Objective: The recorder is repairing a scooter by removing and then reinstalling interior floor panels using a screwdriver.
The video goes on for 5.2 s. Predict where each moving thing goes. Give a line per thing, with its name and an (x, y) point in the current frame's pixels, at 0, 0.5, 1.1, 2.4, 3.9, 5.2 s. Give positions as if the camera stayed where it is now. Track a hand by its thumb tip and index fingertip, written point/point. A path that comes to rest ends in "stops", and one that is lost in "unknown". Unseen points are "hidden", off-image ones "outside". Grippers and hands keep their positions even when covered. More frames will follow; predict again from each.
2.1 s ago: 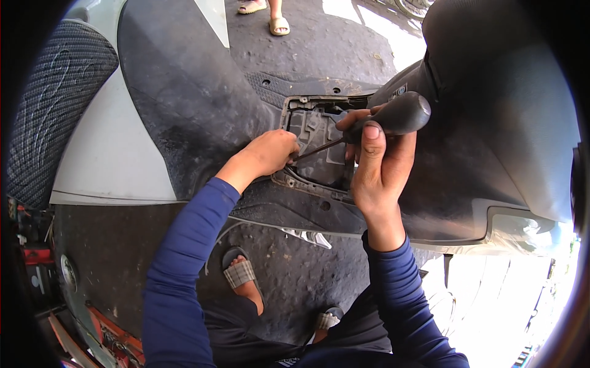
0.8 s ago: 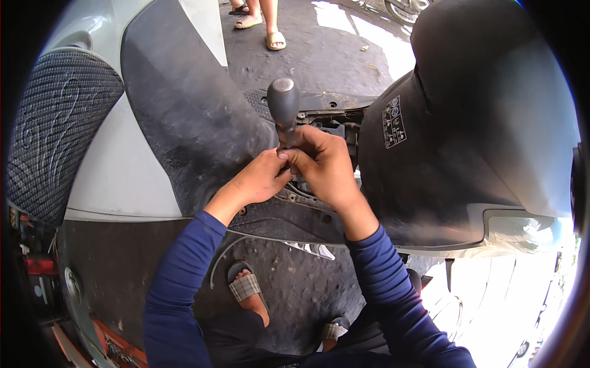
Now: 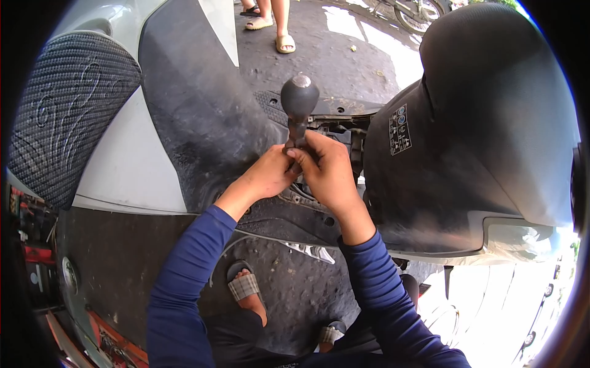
black-handled screwdriver: (297, 127) (305, 131) (290, 131) (384, 126) (334, 68) hidden
left hand: (294, 168)/(301, 164) (314, 170)/(308, 169) (310, 166)/(300, 167) (313, 154)/(306, 148) (337, 99)/(337, 91) (341, 103)/(346, 103)
right hand: (291, 156)/(303, 152) (286, 120)/(269, 124) (272, 72)/(270, 106) (480, 68)/(399, 94) (328, 25)/(334, 25) (330, 50)/(338, 44)

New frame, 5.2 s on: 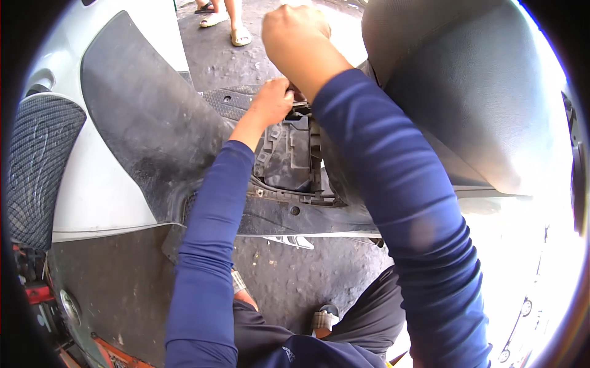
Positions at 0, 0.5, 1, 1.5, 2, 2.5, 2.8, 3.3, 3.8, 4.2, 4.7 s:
black-handled screwdriver: hidden (299, 52) (294, 58) (283, 59) (289, 58) (292, 58) (296, 173) (299, 274) (260, 272) (263, 276) hidden
black plastic floor cover panel: (175, 244) (175, 244) (175, 244) (175, 244) (175, 244) (175, 244) (175, 244) (175, 244) (175, 273) (180, 280) (213, 265)
left hand: (300, 89)/(306, 87) (296, 85)/(301, 85) (294, 86)/(299, 84) (291, 88)/(298, 87) (298, 92)/(301, 87) (296, 91)/(301, 83) (248, 243)/(254, 225) (195, 279)/(190, 275) (160, 284)/(162, 283) (166, 297)/(163, 301) (192, 292)/(193, 295)
right hand: (280, 37)/(288, 29) (289, 19)/(287, 13) (285, 28)/(288, 28) (270, 27)/(269, 22) (278, 36)/(277, 30) (301, 47)/(289, 31) (372, 151)/(386, 128) (311, 275)/(315, 264) (255, 275)/(255, 258) (259, 280)/(262, 270) (235, 250)/(239, 251)

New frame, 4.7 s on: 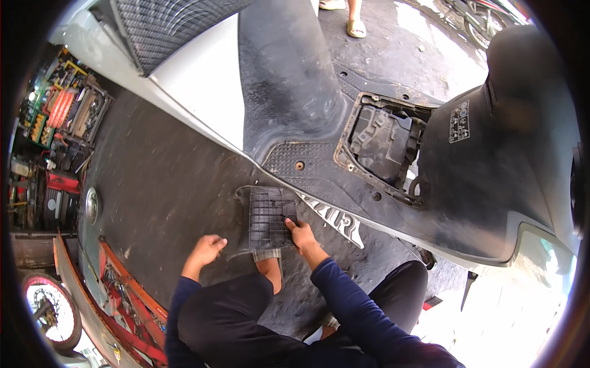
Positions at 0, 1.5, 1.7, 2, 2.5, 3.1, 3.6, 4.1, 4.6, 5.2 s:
black plastic floor cover panel: (267, 219) (413, 282) (397, 209) (400, 151) (386, 140) (387, 140) (383, 141) (382, 144) (381, 143) (384, 148)
left hand: (227, 240)/(226, 243) (297, 219)/(302, 221) (314, 172)/(316, 162) (388, 132)/(398, 95) (409, 125)/(434, 101) (409, 125)/(434, 104) (407, 126)/(437, 105) (414, 124)/(438, 108) (417, 126)/(445, 106) (412, 142)/(438, 110)
right hand: (287, 219)/(290, 222) (443, 324)/(449, 320) (449, 253)/(457, 250) (427, 203)/(437, 197) (405, 206)/(420, 205) (412, 212)/(419, 215) (413, 211)/(417, 216) (419, 210)/(417, 216) (415, 210)/(415, 219) (421, 214)/(422, 224)

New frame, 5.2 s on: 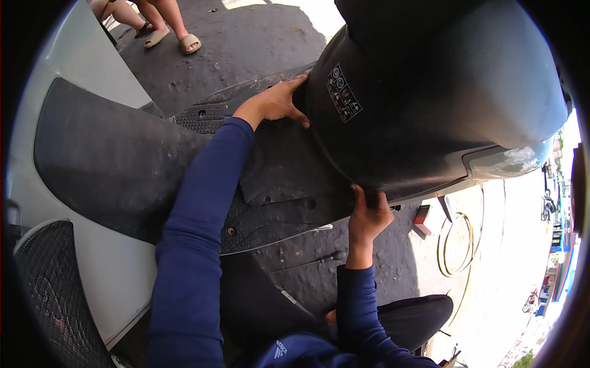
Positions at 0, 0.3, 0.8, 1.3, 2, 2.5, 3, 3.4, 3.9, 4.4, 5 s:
black plastic floor cover panel: (284, 158) (288, 161) (284, 163) (275, 146) (278, 158) stops
left hand: (304, 125)/(308, 74) (309, 132)/(306, 73) (324, 163)/(301, 99) (335, 169)/(326, 146) (358, 200)/(358, 177) (380, 186)/(336, 158) (391, 199)/(349, 164) (386, 205)/(351, 178) (358, 225)/(346, 199) (209, 214)/(204, 215) (270, 196)/(273, 190)
right hand: (358, 184)/(365, 191) (356, 185)/(366, 192) (355, 185)/(364, 194) (245, 160)/(230, 132) (217, 87)/(235, 100) (224, 111)/(236, 127) (241, 107)/(244, 127) (242, 147)/(250, 170) (239, 144)/(248, 165) (316, 274)/(311, 264) (334, 255)/(331, 249)

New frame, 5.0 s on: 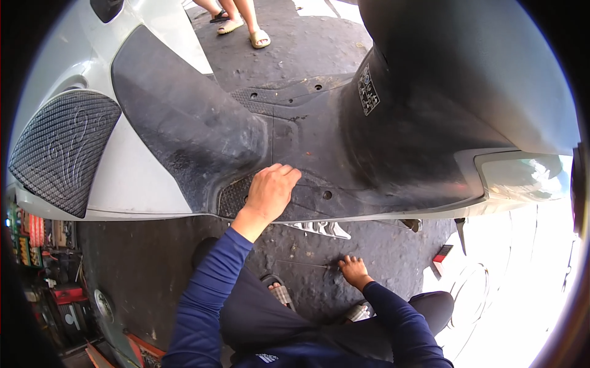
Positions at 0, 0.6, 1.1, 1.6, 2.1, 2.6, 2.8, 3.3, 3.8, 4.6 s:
black-handled screwdriver: (332, 267) (389, 196) (315, 138) (285, 136) (278, 135) (267, 142) (267, 139) (270, 124) (288, 130) (262, 145)
left hand: (291, 180)/(296, 175) (287, 186)/(290, 174) (294, 181)/(295, 174) (285, 178)/(288, 169) (276, 200)/(279, 193) (232, 242)/(227, 236) (232, 240)/(228, 237) (266, 166)/(267, 158) (293, 147)/(301, 151) (289, 147)/(298, 155)
right hand: (343, 269)/(342, 263) (470, 232)/(431, 197) (331, 119)/(320, 106) (278, 156)/(287, 147) (282, 157)/(280, 151) (283, 161)/(278, 158) (280, 162)/(276, 158) (276, 153)/(288, 156) (284, 90)/(226, 60) (183, 129)/(213, 141)

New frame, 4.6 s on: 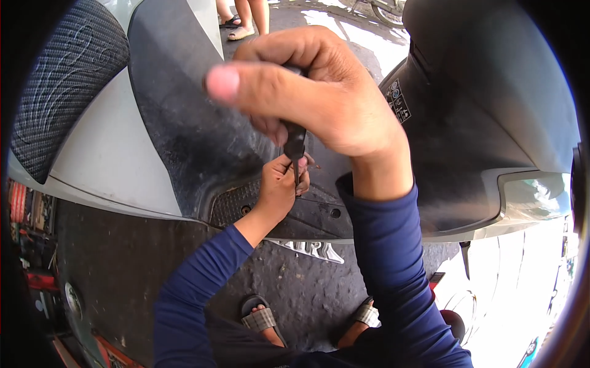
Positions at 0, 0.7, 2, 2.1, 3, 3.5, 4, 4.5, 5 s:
black-handled screwdriver: (295, 140) (331, 110) (306, 37) (307, 36) (312, 42) (307, 41) (300, 41) (303, 45) (345, 69)
left hand: (304, 156)/(312, 166) (292, 160)/(290, 156) (308, 101)/(303, 96) (311, 95)/(306, 91) (308, 81)/(314, 72) (308, 85)/(313, 84) (307, 87)/(315, 88) (306, 92)/(314, 93) (320, 106)/(323, 107)
right hand: (218, 84)/(247, 115) (414, 47)/(315, 68) (294, 39)/(302, 37) (295, 40)/(302, 36) (297, 56)/(308, 47) (292, 16)/outside (281, 14)/(289, 15) (292, 18)/(294, 15) (371, 53)/(378, 58)

